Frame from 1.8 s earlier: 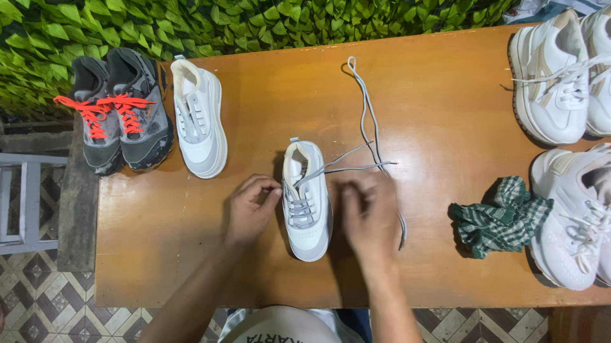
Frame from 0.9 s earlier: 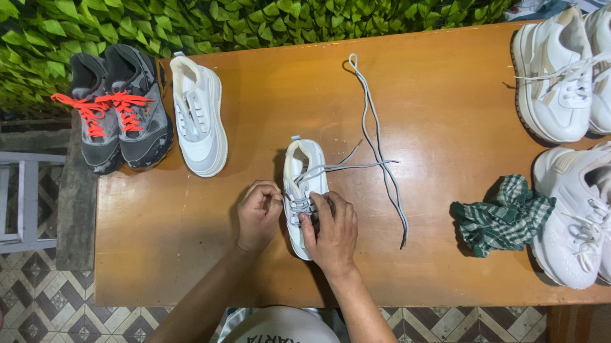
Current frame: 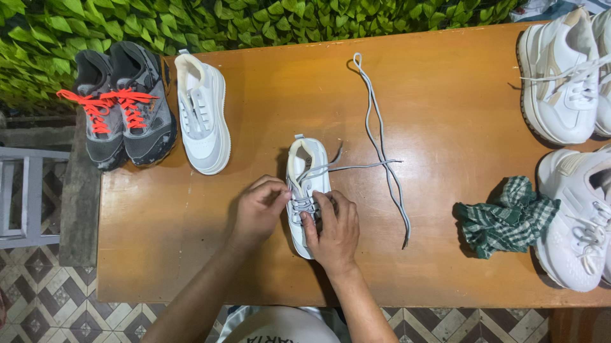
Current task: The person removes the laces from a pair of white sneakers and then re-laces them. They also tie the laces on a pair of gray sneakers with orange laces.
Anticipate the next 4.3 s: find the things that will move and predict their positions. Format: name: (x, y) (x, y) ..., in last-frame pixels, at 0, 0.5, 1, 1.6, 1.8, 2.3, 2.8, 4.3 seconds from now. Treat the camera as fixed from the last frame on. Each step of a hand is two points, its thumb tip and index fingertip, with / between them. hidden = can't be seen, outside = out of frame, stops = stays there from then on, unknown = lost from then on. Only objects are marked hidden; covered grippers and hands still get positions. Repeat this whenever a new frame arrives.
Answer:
left hand: (287, 198)/(287, 195) (278, 193)/(281, 189) (283, 193)/(283, 187) (261, 187)/(264, 188) (246, 186)/(239, 168) (290, 182)/(316, 163) (295, 187)/(310, 151) (304, 184)/(314, 166)
right hand: (303, 214)/(316, 193) (304, 215)/(317, 193) (305, 214)/(318, 193) (305, 215)/(318, 194) (309, 210)/(320, 193) (311, 191)/(316, 187) stops

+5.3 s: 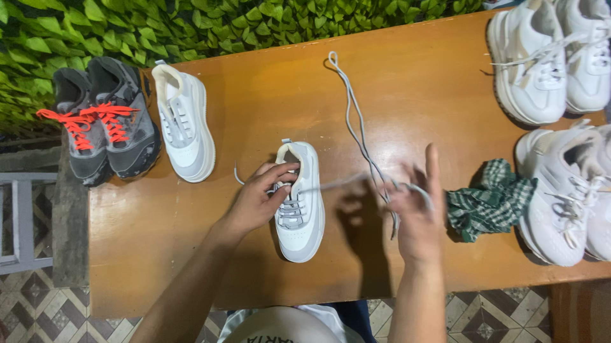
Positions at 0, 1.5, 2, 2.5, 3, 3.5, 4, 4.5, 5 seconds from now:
gray shoelace: (298, 196) (303, 199) (295, 205) (298, 205) (294, 207) (302, 203) (289, 213) (296, 206) (286, 213)
left hand: (288, 187)/(296, 165) (301, 215)/(300, 202) (287, 231)/(282, 216) (293, 222)/(291, 211) (282, 244)/(279, 242) (303, 219)/(299, 207) (255, 270)/(256, 264) (298, 223)/(289, 223) (257, 225)/(253, 219)
right hand: (411, 204)/(441, 165) (307, 222)/(319, 203) (308, 221)/(319, 203) (307, 220)/(318, 202) (306, 220)/(318, 201) (309, 221)/(319, 201) (307, 221)/(318, 201) (315, 217)/(318, 201) (304, 217)/(306, 205)

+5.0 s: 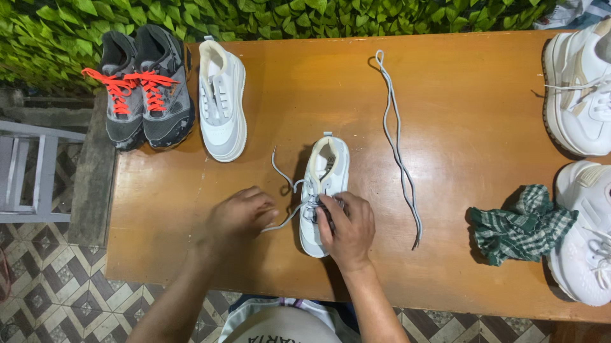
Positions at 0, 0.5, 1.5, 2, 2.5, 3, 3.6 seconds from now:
white and gray sneaker: (324, 195) (322, 195) (312, 193) (318, 181) stops
gray shoelace: (301, 205) (314, 202) (309, 215) (307, 204) (313, 202) (309, 208) (314, 184)
left hand: (273, 212)/(269, 206) (305, 206)/(299, 180) (304, 216)/(301, 210) (313, 241)/(314, 231) (293, 201)/(295, 184) (300, 203)/(295, 173) (300, 203)/(294, 189)
right hand: (321, 210)/(325, 198) (329, 215)/(323, 203) (303, 238)/(321, 208) (309, 220)/(335, 190) (310, 247)/(316, 243) (320, 263)/(308, 262) (367, 189)/(386, 166)

